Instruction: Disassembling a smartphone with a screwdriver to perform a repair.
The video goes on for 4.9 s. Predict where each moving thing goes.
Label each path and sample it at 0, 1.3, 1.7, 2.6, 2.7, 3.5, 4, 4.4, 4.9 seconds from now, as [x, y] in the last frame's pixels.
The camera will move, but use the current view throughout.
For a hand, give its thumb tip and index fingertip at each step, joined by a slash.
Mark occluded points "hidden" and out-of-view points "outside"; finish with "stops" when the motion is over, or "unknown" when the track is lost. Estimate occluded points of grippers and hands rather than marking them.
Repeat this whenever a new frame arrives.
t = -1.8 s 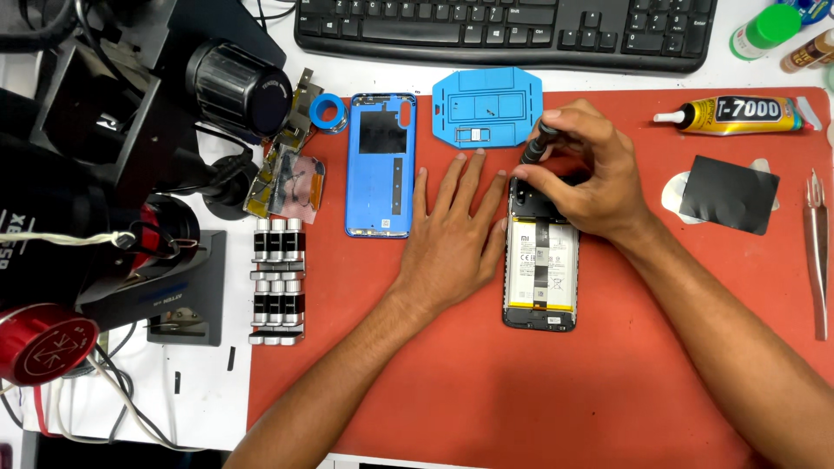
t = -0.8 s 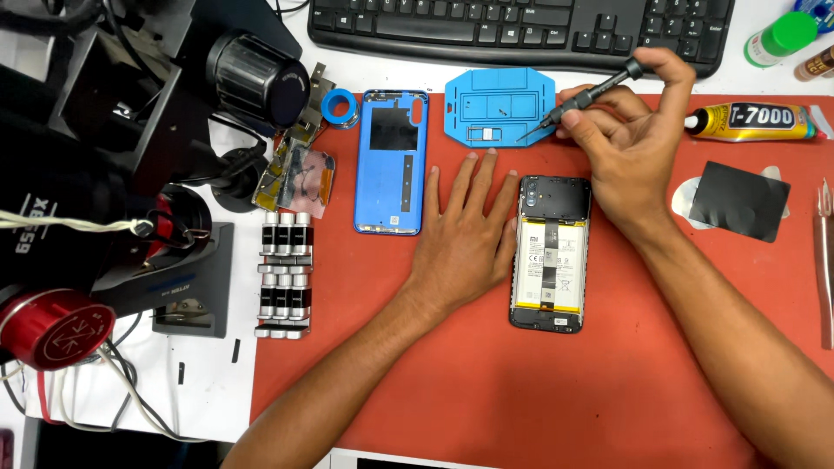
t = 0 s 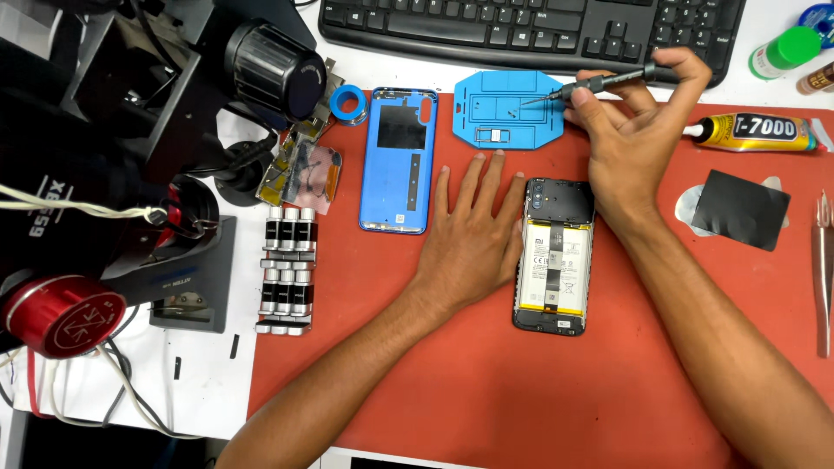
black precision screwdriver: [592, 86] [561, 166] [556, 179] [549, 178] [551, 178] [552, 179] [552, 174] [549, 181] [543, 181]
right hand: [577, 90]/[651, 63] [550, 182]/[589, 130] [532, 193]/[575, 154] [546, 186]/[564, 151] [549, 197]/[570, 162] [557, 192]/[573, 162] [550, 185]/[574, 156] [558, 188]/[565, 164] [531, 198]/[547, 162]

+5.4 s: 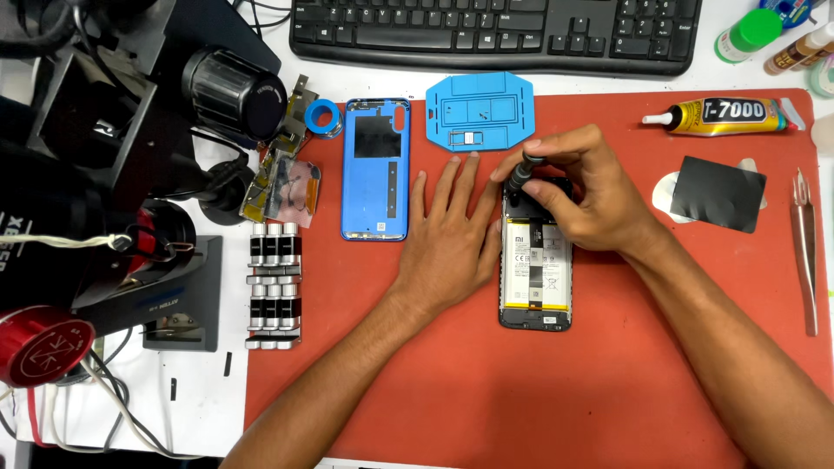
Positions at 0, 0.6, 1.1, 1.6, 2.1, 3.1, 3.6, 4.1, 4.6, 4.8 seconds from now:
black precision screwdriver: [520, 175] [522, 173] [516, 178] [521, 167] [522, 174] [524, 170] [520, 175] [524, 170] [524, 163] [540, 145]
right hand: [520, 182]/[526, 149] [509, 187]/[521, 149] [499, 200]/[519, 153] [509, 182]/[524, 142] [507, 196]/[534, 144] [510, 191]/[534, 147] [517, 184]/[523, 148] [512, 187]/[527, 145] [519, 179]/[533, 125] [534, 159]/[563, 96]

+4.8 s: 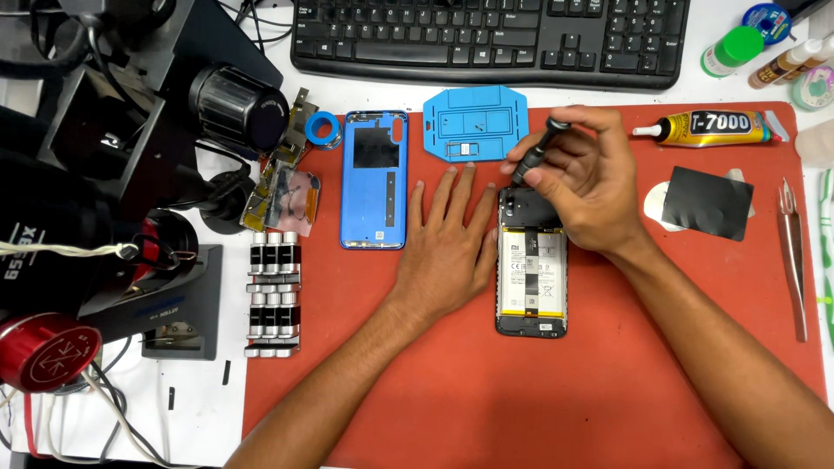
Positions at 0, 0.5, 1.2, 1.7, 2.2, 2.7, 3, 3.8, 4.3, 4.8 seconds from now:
black precision screwdriver: [533, 156] [533, 152] [530, 152] [528, 153] [523, 165] [515, 183] [515, 185] [519, 178] [543, 142] [553, 109]
right hand: [527, 170]/[555, 109] [526, 168]/[554, 115] [525, 167]/[548, 112] [523, 169]/[544, 113] [518, 180]/[537, 122] [505, 199]/[519, 157] [502, 199]/[520, 163] [506, 191]/[530, 143] [526, 159]/[580, 100] [545, 112]/[605, 82]

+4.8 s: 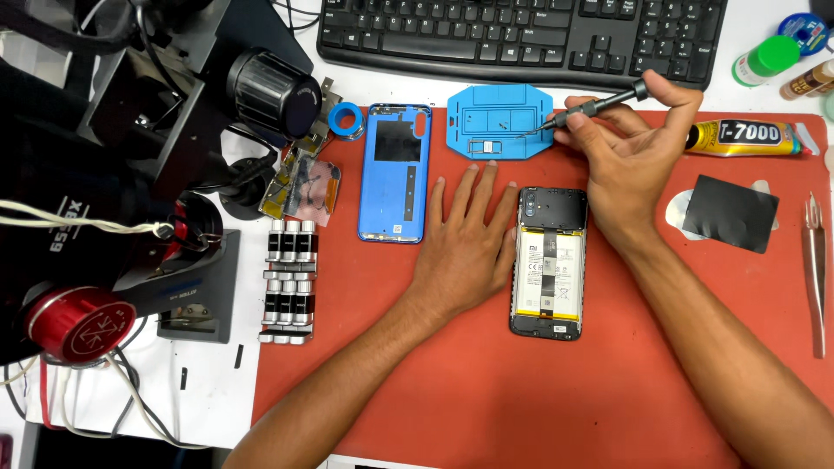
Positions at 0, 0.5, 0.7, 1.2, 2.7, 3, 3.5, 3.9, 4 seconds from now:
black precision screwdriver: [584, 111] [567, 82] [566, 82] [584, 144] [545, 199] stops
right hand: [574, 113]/[639, 86] [559, 85]/[618, 59] [559, 84]/[616, 57] [575, 152]/[623, 96] [530, 217]/[561, 178] [533, 208]/[558, 174] [533, 217]/[548, 177] [535, 214]/[562, 176] [536, 211]/[564, 173]

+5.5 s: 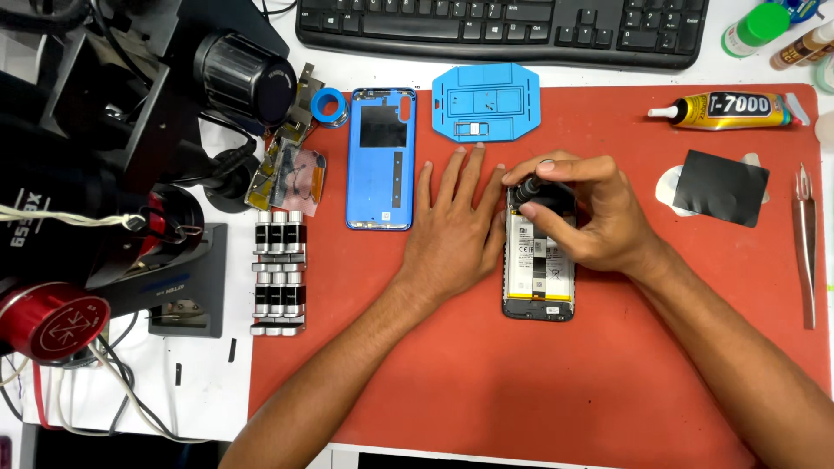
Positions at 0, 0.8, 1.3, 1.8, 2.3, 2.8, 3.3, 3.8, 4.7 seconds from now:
right hand: [517, 206]/[538, 168] [526, 195]/[539, 169] [522, 205]/[543, 175] [515, 212]/[547, 165] [530, 193]/[548, 158] [526, 202]/[559, 158] [516, 211]/[525, 190] [520, 201]/[540, 167] [523, 196]/[535, 167]

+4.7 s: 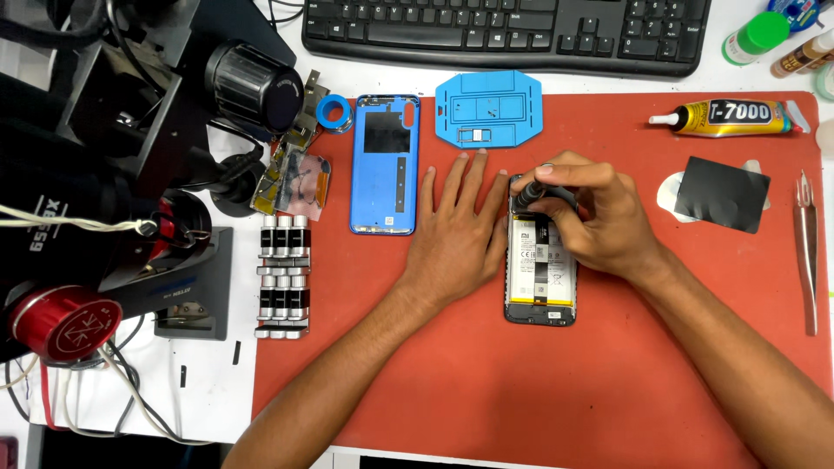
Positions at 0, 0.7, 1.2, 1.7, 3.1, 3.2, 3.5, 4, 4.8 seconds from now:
black precision screwdriver: [532, 191] [533, 190] [543, 175] [545, 174] [576, 112] [573, 95] [552, 62] [544, 62] [582, 141]
right hand: [525, 202]/[537, 174] [530, 199]/[544, 167] [544, 188]/[569, 135] [544, 188]/[572, 133] [564, 114]/[622, 59] [561, 97]/[618, 47] [536, 63]/[593, 15] [526, 64]/[587, 16] [564, 147]/[624, 90]

